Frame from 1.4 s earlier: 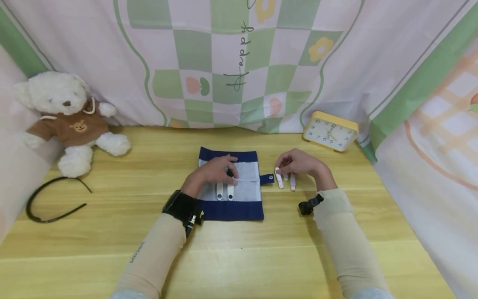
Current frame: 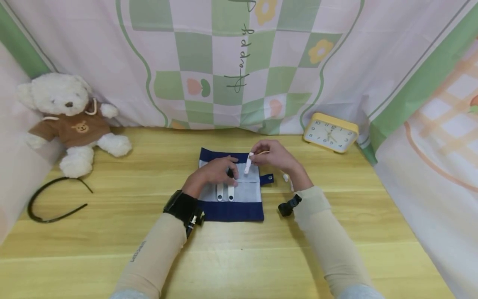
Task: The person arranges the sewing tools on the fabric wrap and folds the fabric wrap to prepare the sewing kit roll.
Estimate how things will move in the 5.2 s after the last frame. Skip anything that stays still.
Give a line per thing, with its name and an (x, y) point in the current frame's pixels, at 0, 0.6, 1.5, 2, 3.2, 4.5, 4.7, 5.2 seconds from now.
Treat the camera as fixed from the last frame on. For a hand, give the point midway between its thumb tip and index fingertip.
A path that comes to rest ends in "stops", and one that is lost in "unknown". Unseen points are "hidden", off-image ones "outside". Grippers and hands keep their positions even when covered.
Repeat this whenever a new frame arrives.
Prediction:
long pink clip: (249, 164) (242, 167) (241, 173) (241, 176) (240, 177) (240, 183) stops
left hand: (246, 183) (246, 182) (246, 182) (246, 182) (246, 182) (253, 175) stops
right hand: (261, 156) (253, 161) (253, 166) (251, 169) (251, 168) (269, 165) (278, 167) (290, 172)

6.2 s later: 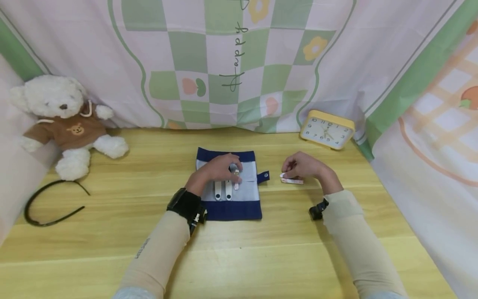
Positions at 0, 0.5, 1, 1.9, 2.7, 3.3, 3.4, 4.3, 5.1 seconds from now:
small white clip: (282, 175) (280, 170) (273, 162) (253, 164) (245, 169) (244, 172) stops
right hand: (293, 175) (292, 170) (284, 161) (263, 160) (254, 166) (252, 169) (252, 170) (253, 171) (278, 166)

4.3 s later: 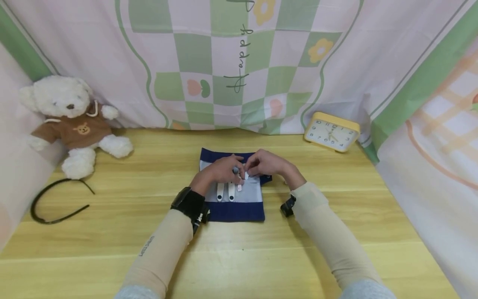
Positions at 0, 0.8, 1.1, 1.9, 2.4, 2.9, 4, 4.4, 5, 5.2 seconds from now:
long pink clip: (295, 183) (295, 183) (295, 183) (295, 183) (293, 180) (288, 173) (271, 160) (262, 161) (255, 163) (255, 164)
right hand: (256, 173) (281, 168) (292, 176) (296, 181) (295, 177) (292, 169) (278, 153) (270, 153) (265, 156) (264, 157)

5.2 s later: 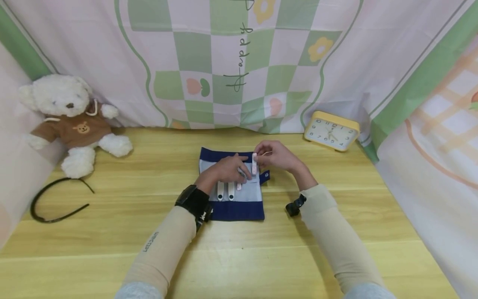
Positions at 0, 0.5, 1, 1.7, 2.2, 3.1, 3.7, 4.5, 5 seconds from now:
long pink clip: (255, 164) (254, 168) (254, 172) (254, 180) stops
right hand: (264, 157) (264, 161) (264, 165) (263, 173) (263, 175) (272, 174) (278, 193) (273, 218) (275, 219)

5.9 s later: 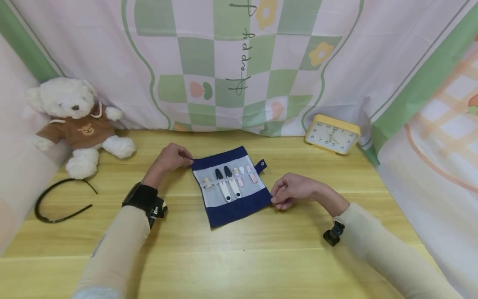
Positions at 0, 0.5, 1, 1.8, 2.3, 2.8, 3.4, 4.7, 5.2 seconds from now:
navy and light blue fabric wrap: (232, 185) (232, 183) (231, 182) (227, 178) (224, 175) stops
long pink clip: (238, 177) (237, 174) (236, 172) (231, 167) (228, 166) (224, 165) stops
small white clip: (242, 170) (239, 168) (236, 165) (227, 161) (221, 159) (217, 159) (214, 160) (210, 164) (210, 164)
long pink clip: (252, 174) (249, 170) (245, 166) (237, 158) (231, 156) (226, 154) (222, 154) (218, 159) (218, 159)
left hand: (202, 161) (199, 166) (195, 173) (191, 181) (191, 184) (192, 188) (196, 193) (216, 196) (215, 202)
right hand: (283, 200) (285, 191) (285, 182) (279, 165) (275, 157) (269, 153) (265, 150) (258, 194) (257, 198)

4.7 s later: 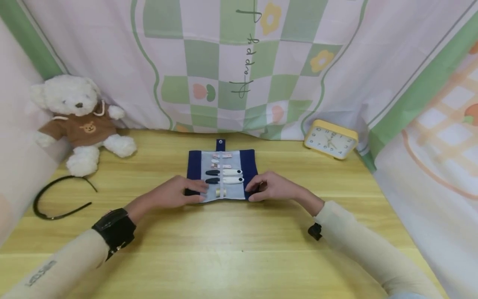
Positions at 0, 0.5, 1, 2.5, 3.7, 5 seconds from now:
left hand: (216, 196) (215, 202) (214, 197) (211, 172) (225, 182) (223, 181)
right hand: (258, 195) (257, 200) (258, 198) (255, 171) (247, 172) (243, 181)

